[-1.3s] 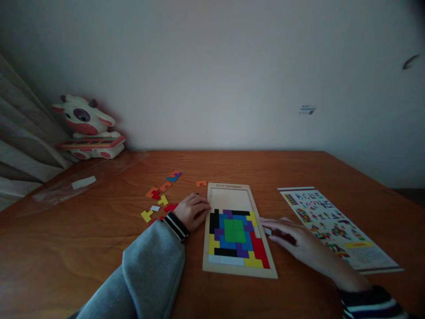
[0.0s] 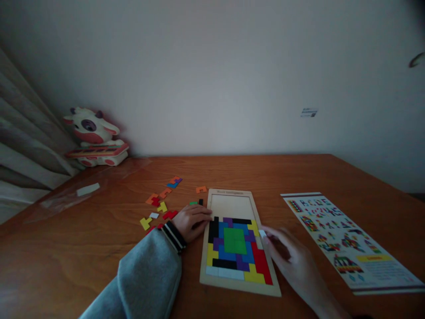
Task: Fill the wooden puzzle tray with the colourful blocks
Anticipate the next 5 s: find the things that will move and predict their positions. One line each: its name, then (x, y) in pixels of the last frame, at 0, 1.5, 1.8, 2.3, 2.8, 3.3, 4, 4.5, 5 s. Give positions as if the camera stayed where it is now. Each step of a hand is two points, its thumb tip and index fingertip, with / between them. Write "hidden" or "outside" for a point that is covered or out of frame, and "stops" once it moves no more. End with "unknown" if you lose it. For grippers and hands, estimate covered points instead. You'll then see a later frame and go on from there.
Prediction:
white rectangular block: (263, 234) (260, 244) stops
orange notched block: (152, 198) (152, 198) (156, 196) (164, 194) (172, 192) (216, 204) (218, 214) stops
yellow T-shaped block: (162, 207) (163, 209) (174, 207) (173, 208) stops
red T-shaped block: (155, 202) hidden (173, 200) stops
left hand: (206, 221)/(213, 221) (176, 213)/(159, 197) (181, 207)/(174, 195) (178, 196)/(180, 190) (181, 193)/(177, 189) (218, 209)/(212, 202) (213, 212)/(216, 211) (212, 216)/(217, 214) (213, 212)/(216, 212)
right hand: (269, 240)/(261, 229) (252, 198)/(251, 196) (250, 198)/(249, 195) (251, 198)/(250, 194) (252, 196)/(251, 192) (221, 204)/(219, 203) (220, 211)/(219, 211) (221, 214)/(222, 213) (223, 213)/(223, 212)

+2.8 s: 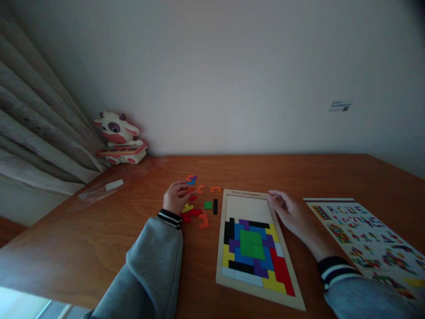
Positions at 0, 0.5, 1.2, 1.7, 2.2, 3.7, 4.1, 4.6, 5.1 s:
orange notched block: (188, 191) (232, 204) (233, 215) (234, 217) (234, 214) (235, 214) (235, 217) (236, 217) (232, 217)
left hand: (196, 191)/(192, 188) (233, 210)/(227, 202) (228, 212)/(231, 211) (227, 216)/(232, 214) (228, 212)/(231, 212) (228, 214)/(233, 213) (228, 216)/(233, 215) (233, 220)/(235, 216) (215, 199)/(218, 195)
right hand: (270, 198)/(268, 194) (236, 204)/(234, 204) (235, 211)/(234, 211) (236, 214)/(237, 214) stops

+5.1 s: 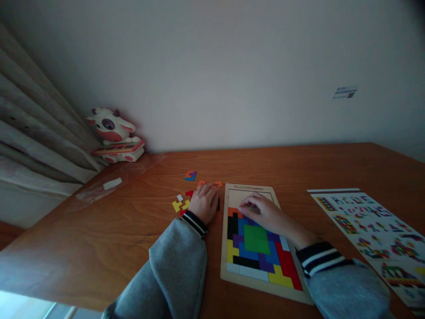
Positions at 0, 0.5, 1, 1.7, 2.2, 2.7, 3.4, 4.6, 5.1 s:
orange U-shaped block: (218, 183) (218, 183) (218, 183) (218, 183) (211, 194) (210, 194) (212, 195) hidden (258, 194)
purple block: (195, 175) (195, 175) (193, 175) hidden hidden (199, 189) hidden (202, 189) (202, 189)
small orange block: (189, 174) (189, 174) (189, 173) hidden hidden hidden hidden (195, 187) (195, 187)
left hand: (217, 195)/(220, 190) (204, 191)/(207, 189) (196, 183)/(199, 179) (210, 195)/(210, 188) (204, 197)/(206, 194) (197, 193)/(197, 188) (208, 193)/(211, 190) (238, 213)/(244, 210) (239, 211)/(240, 207)
right hand: (240, 209)/(241, 210) (241, 208)/(241, 210) (240, 208)/(241, 210) (240, 208)/(241, 210) (241, 207)/(241, 210) (241, 207)/(241, 210) (241, 208)/(241, 210) (244, 201)/(238, 202) (257, 195)/(255, 188)

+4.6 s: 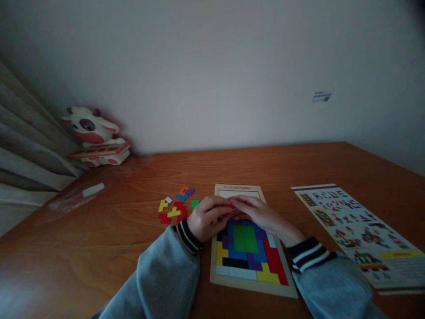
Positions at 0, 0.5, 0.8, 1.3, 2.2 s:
orange U-shaped block: hidden (246, 194) (254, 204) (260, 209) hidden
left hand: (227, 215)/(233, 211) (228, 212)/(228, 208) (230, 217)/(229, 213) (230, 217)/(230, 216) (236, 223)/(237, 209)
right hand: (232, 202)/(227, 203) (245, 195)/(243, 188) (252, 203)/(253, 200) (256, 208)/(254, 202) (231, 214)/(231, 216)

